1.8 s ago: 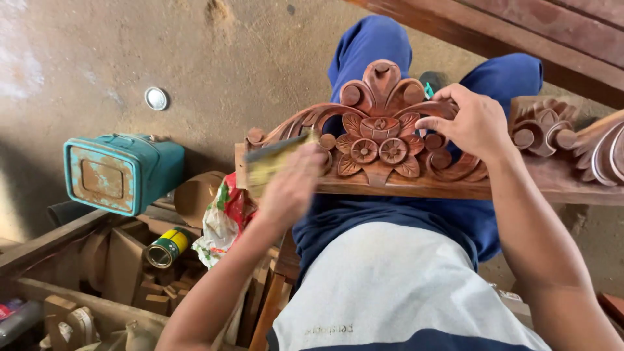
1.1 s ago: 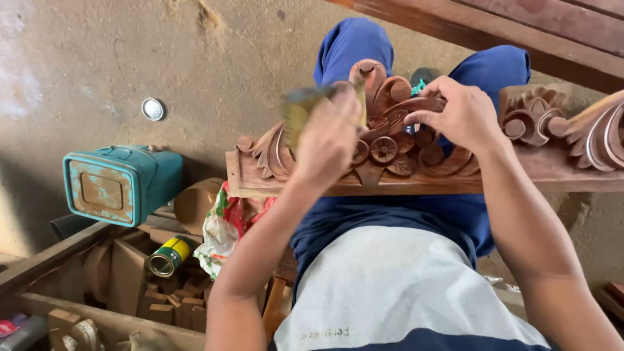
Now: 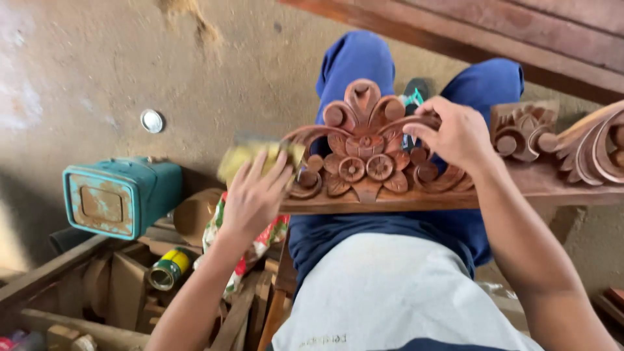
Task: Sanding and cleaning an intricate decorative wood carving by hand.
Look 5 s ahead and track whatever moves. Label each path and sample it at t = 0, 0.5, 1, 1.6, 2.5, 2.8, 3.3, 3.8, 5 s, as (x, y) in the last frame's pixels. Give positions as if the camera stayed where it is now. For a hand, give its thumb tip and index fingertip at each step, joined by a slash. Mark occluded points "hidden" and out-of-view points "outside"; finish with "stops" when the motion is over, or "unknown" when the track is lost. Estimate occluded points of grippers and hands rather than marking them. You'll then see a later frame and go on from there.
yellow-backed dark sandpaper sheet: (257, 156) (438, 130) (366, 132) (356, 154) (408, 110) (410, 136) (437, 169) (380, 181) (363, 187)
long carved wooden panel: (427, 168) (423, 171) (441, 167) (429, 163) (434, 161) (447, 171) (433, 156) (417, 160) (418, 166)
left hand: (291, 182)/(291, 167) (339, 165)/(325, 132) (317, 136)/(308, 109) (305, 133)/(303, 114) (327, 156)/(307, 121) (386, 201)/(377, 164) (330, 208)/(336, 195) (367, 183)/(371, 169) (310, 129)/(297, 121)
right hand: (407, 131)/(419, 113) (430, 133)/(430, 121) (373, 155)/(355, 137) (371, 172)/(346, 157) (422, 133)/(393, 137) (396, 163)/(378, 144) (445, 195)/(425, 183) (371, 188)/(378, 177) (376, 192)/(363, 180)

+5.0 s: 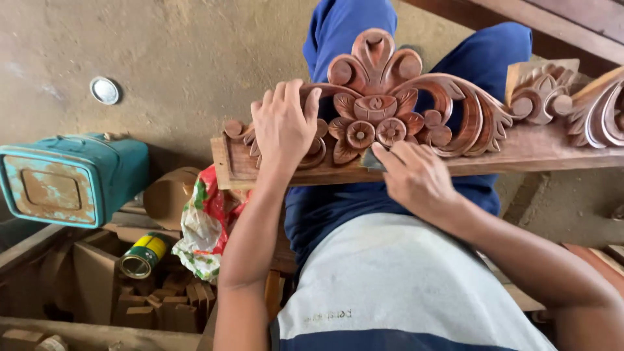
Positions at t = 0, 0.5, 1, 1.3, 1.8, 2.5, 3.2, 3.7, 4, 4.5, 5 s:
yellow-backed dark sandpaper sheet: (373, 159) (352, 169) (402, 152) (407, 136) (375, 153) (376, 155) (407, 148) (421, 143) (417, 143) (508, 98) (472, 98)
long carved wooden panel: (439, 135) (439, 137) (438, 125) (439, 127) (438, 128) (440, 127) (442, 126) (449, 124) (445, 124) (441, 137) (437, 136)
left hand: (319, 94)/(301, 84) (319, 95)/(302, 85) (318, 96)/(301, 86) (317, 96)/(299, 86) (318, 95)/(302, 87) (320, 95)/(301, 84) (320, 94)/(302, 84) (321, 96)/(304, 84) (319, 96)/(303, 80) (355, 182)/(349, 133) (305, 193)/(296, 161)
right hand: (387, 164)/(374, 152) (368, 164)/(350, 159) (427, 152)/(400, 141) (431, 133)/(408, 122) (388, 152)/(373, 141) (392, 155)/(381, 148) (429, 151)/(401, 129) (439, 146)/(421, 136) (441, 148)/(421, 134) (506, 79)/(506, 79) (451, 89)/(464, 80)

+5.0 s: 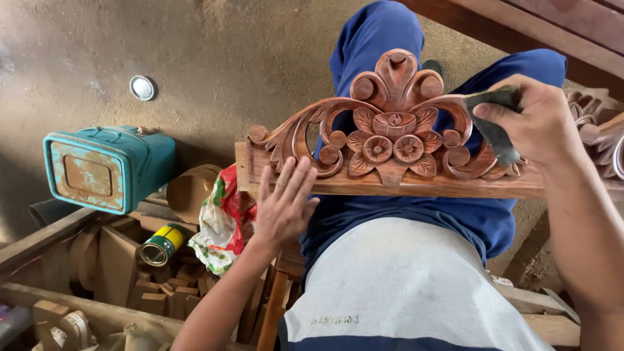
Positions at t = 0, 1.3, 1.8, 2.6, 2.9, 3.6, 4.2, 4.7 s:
yellow-backed dark sandpaper sheet: (494, 119) (423, 17) (464, 71) (407, 97) (412, 87) (410, 52) (347, 73) (554, 73)
long carved wooden panel: (456, 154) (463, 151) (464, 154) (459, 157) (468, 146) (461, 158) (455, 147) (465, 160)
left hand: (321, 200)/(315, 168) (381, 116)/(381, 83) (382, 116)/(380, 82) (342, 102)/(341, 86) (336, 108)/(321, 92) (280, 131)/(270, 118) (214, 135)/(220, 118) (348, 145)/(325, 104)
right hand: (474, 109)/(488, 101) (408, 20)/(425, 10) (407, 78)/(398, 69) (424, 87)/(420, 98) (336, 89)/(347, 81) (424, 64)/(412, 47) (319, 114)/(299, 108) (551, 92)/(563, 70)

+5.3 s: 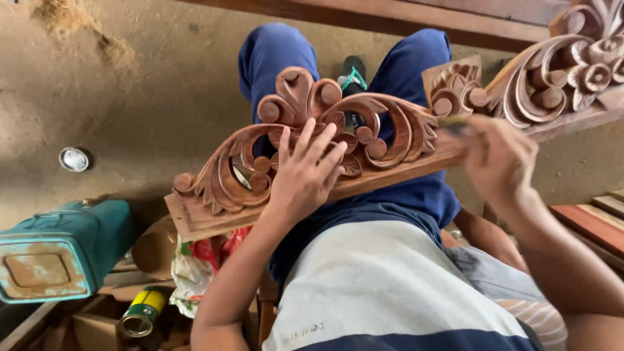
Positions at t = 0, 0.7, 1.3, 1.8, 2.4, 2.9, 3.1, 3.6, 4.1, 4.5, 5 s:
yellow-backed dark sandpaper sheet: (454, 126) (410, 162) (357, 169) (362, 168) (394, 182) (341, 190) (336, 192) (360, 193) (343, 191) (334, 187) (372, 188)
long carved wooden panel: (378, 148) (385, 147) (372, 145) (372, 144) (374, 149) (371, 147) (370, 148) (364, 147) stops
left hand: (344, 168)/(347, 143) (348, 138)/(350, 127) (314, 126)/(301, 107) (315, 128)/(302, 107) (282, 130)/(285, 114) (281, 127)/(290, 113) (286, 125)/(291, 112) (280, 129)/(285, 118) (279, 129)/(282, 116) (279, 130)/(286, 118) (265, 133)/(265, 120)
right hand: (470, 129)/(465, 119) (405, 173)/(402, 154) (367, 181)/(356, 160) (370, 178)/(356, 157) (422, 192)/(403, 180) (362, 189)/(341, 184) (351, 188)/(338, 183) (370, 194)/(359, 185) (359, 190)/(345, 184) (346, 187)/(338, 181) (362, 174)/(380, 198)

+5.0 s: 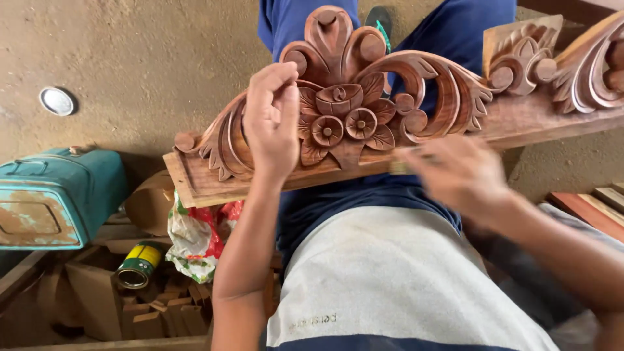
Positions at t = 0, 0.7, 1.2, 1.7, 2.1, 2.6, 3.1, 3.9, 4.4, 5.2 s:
yellow-backed dark sandpaper sheet: (402, 165) (380, 171) (292, 191) (416, 131) (426, 162) (504, 117) (494, 135) (449, 60) (495, 133) outside
long carved wooden panel: (415, 121) (408, 122) (403, 124) (403, 127) (419, 123) (417, 122) (430, 108) (414, 105) (436, 110) (444, 114)
left hand: (290, 88)/(293, 71) (211, 107)/(214, 101) (210, 108)/(214, 117) (231, 116)/(210, 96) (353, 154)/(330, 98) (391, 146)/(380, 90) (450, 165)/(457, 117) (423, 158)/(437, 110) (427, 154)/(441, 108) (424, 171)/(453, 131)
right hand: (394, 147)/(407, 176) (394, 161)/(387, 165) (300, 182)/(299, 180) (441, 129)/(411, 127) (448, 163)/(428, 155) (488, 114)/(492, 110) (477, 123)/(484, 112) (428, 52)/(447, 48) (478, 114)/(498, 117) (583, 103)/(579, 87)

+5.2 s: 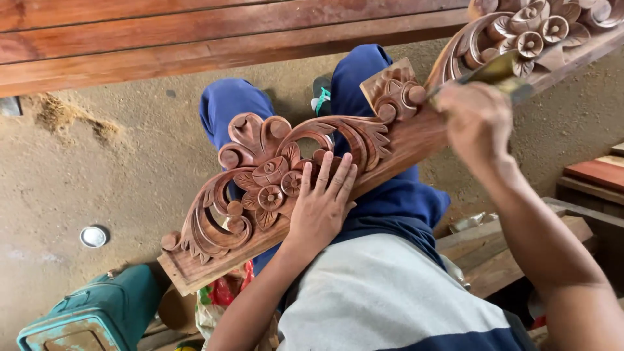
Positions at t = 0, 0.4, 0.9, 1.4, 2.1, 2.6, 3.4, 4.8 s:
yellow-backed dark sandpaper sheet: (492, 78) (466, 122) (530, 88) outside (417, 129) (442, 120) (394, 152) (279, 166)
long carved wooden panel: (346, 154) (354, 156) (368, 154) (381, 143) (336, 167) (331, 172) (331, 165) (326, 161)
left hand: (354, 201)/(356, 165) (366, 202)/(355, 159) (351, 212)/(347, 168) (325, 178)/(285, 144) (248, 224)/(212, 196) (287, 203)/(267, 167) (316, 151)/(277, 117) (226, 185)/(204, 162)
right hand: (454, 108)/(440, 99) (427, 152)/(417, 154) (494, 130)/(480, 124) (589, 65)/(589, 53) (399, 173)/(389, 165) (440, 147)/(424, 130) (407, 145)/(409, 116) (269, 197)/(243, 180)

